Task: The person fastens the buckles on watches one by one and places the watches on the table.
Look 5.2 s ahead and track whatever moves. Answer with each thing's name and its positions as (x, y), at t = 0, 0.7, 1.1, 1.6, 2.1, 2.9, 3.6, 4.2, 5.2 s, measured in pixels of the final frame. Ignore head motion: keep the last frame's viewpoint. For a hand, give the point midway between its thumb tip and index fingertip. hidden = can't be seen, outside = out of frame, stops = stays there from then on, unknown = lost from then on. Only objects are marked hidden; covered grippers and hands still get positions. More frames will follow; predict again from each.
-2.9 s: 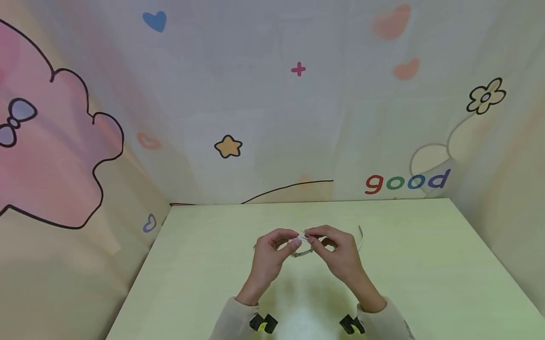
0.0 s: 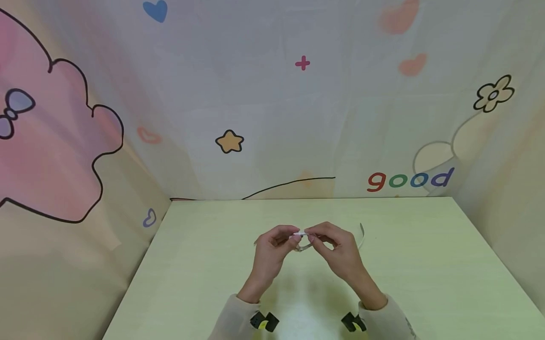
left hand: (301, 230) (301, 233) (301, 234) (297, 231) (296, 230) (296, 229) (298, 232) (295, 223) (313, 225)
right hand: (308, 231) (309, 230) (310, 231) (310, 230) (309, 229) (308, 228) (309, 230) (311, 226) (332, 228)

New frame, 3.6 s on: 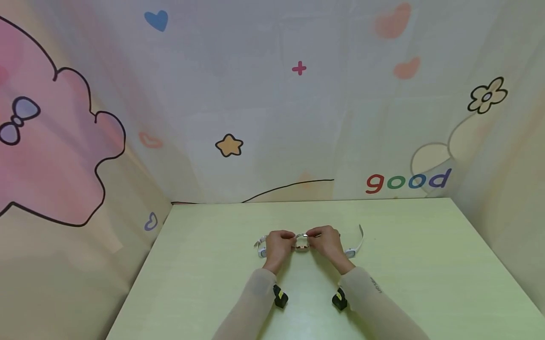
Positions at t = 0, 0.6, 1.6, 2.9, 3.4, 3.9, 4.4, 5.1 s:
left hand: (297, 233) (294, 225) (312, 226) (336, 232) (339, 236) stops
right hand: (308, 232) (310, 228) (331, 229) (362, 231) (361, 234) stops

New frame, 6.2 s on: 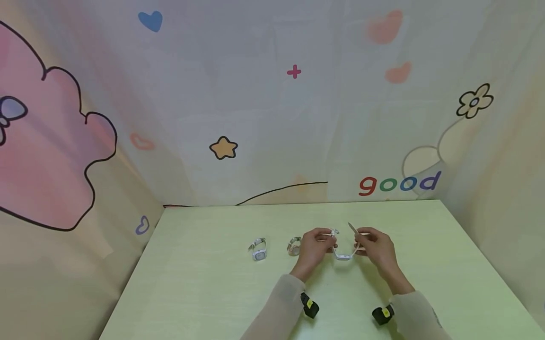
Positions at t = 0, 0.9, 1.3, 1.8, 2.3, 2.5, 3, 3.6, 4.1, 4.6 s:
white watch with silver square face: (344, 252) (331, 251) (327, 251) (319, 251) (316, 248) (316, 249) (316, 251) (315, 254) stops
left hand: (334, 232) (325, 227) (319, 225) (311, 223) (305, 222) (306, 223) (308, 226) (312, 232) stops
right hand: (353, 228) (341, 221) (338, 220) (331, 224) (327, 231) (324, 232) (324, 233) (323, 234) (320, 237) (318, 238)

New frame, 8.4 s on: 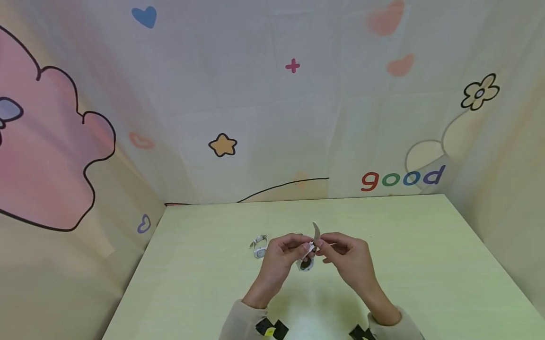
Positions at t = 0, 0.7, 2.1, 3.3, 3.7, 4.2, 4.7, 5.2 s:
right hand: (317, 236) (319, 234) (313, 242) (313, 242) (312, 238) (313, 233) (312, 228) (311, 225)

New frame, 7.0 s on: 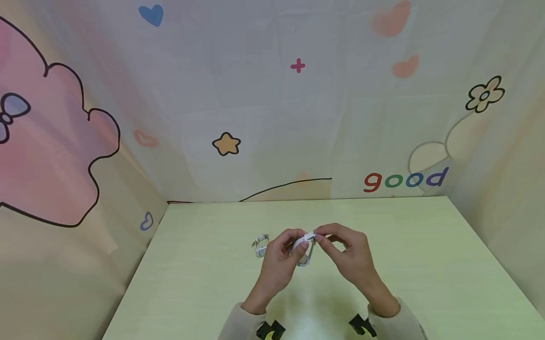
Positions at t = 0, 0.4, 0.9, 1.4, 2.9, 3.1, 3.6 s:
left hand: (310, 236) (310, 235) (312, 234) (310, 234) (298, 237) stops

